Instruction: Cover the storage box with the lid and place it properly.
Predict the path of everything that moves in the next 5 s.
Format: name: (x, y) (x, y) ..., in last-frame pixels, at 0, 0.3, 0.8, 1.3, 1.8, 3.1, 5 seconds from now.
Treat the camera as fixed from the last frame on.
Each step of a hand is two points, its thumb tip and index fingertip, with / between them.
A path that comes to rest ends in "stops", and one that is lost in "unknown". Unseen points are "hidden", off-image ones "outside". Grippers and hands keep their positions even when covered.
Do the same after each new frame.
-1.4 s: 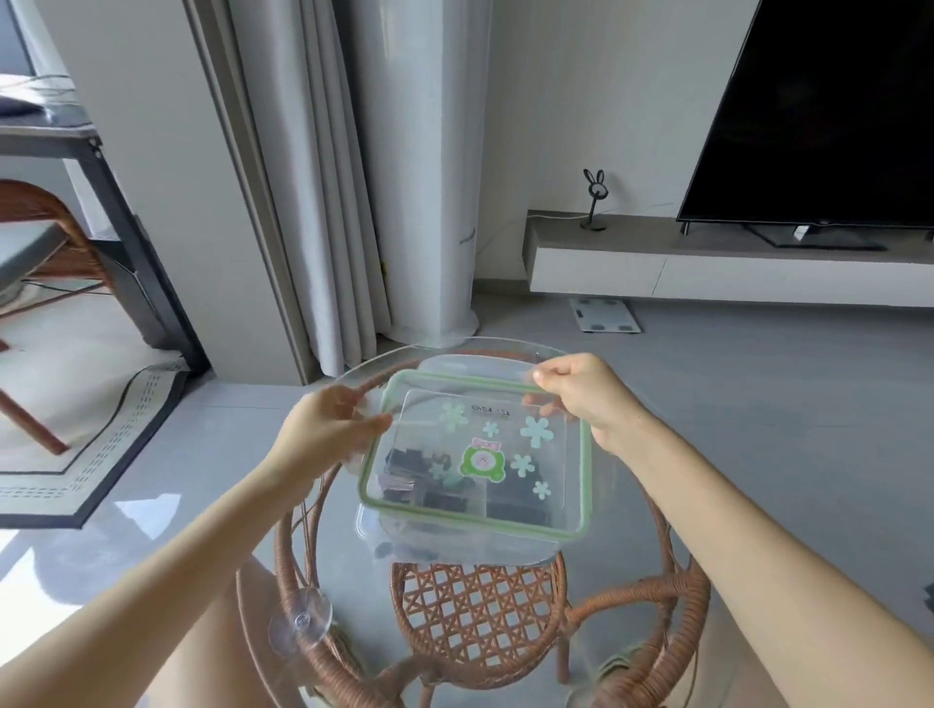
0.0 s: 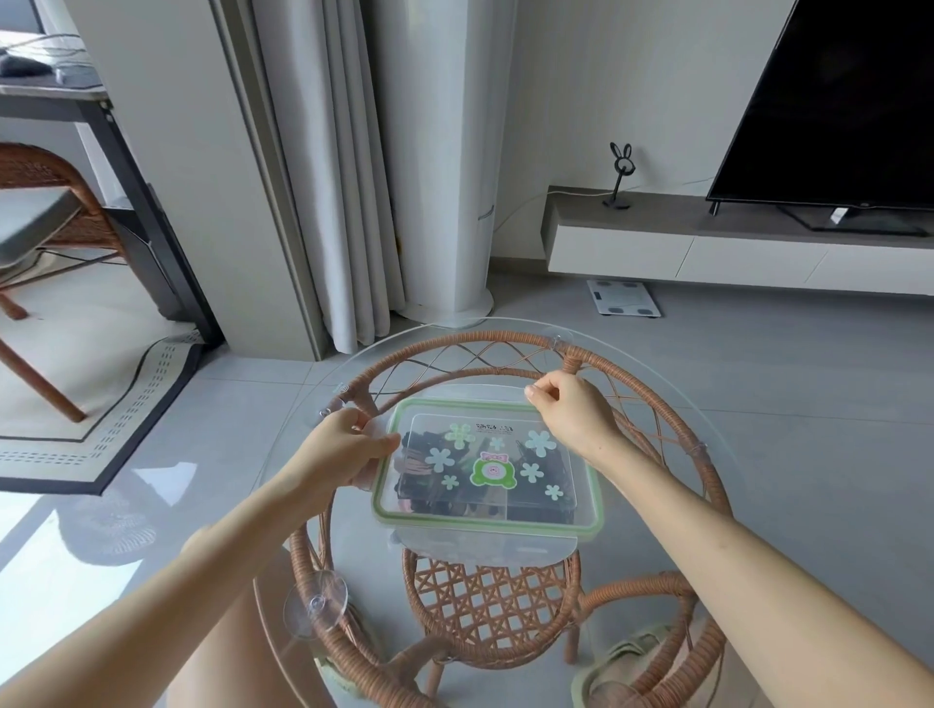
clear lid with green rim and flower print: (489, 467) (488, 467) (486, 465) (487, 468) (463, 461) (452, 456) (447, 552)
clear plastic storage box with dark contents: (483, 485) (483, 485) (483, 485) (485, 487) (460, 481) (454, 476) (449, 566)
left hand: (400, 435)/(389, 434) (400, 434)/(388, 432) (391, 430)/(363, 456) (397, 427)/(360, 476) (420, 376)/(387, 405) (398, 431)/(400, 478) (403, 547)/(405, 548)
right hand: (528, 382)/(533, 392) (584, 412)/(609, 391) (564, 445)/(611, 478) (567, 444)/(607, 482) (514, 499)/(531, 575) (489, 471)/(506, 503) (527, 430)/(539, 407)

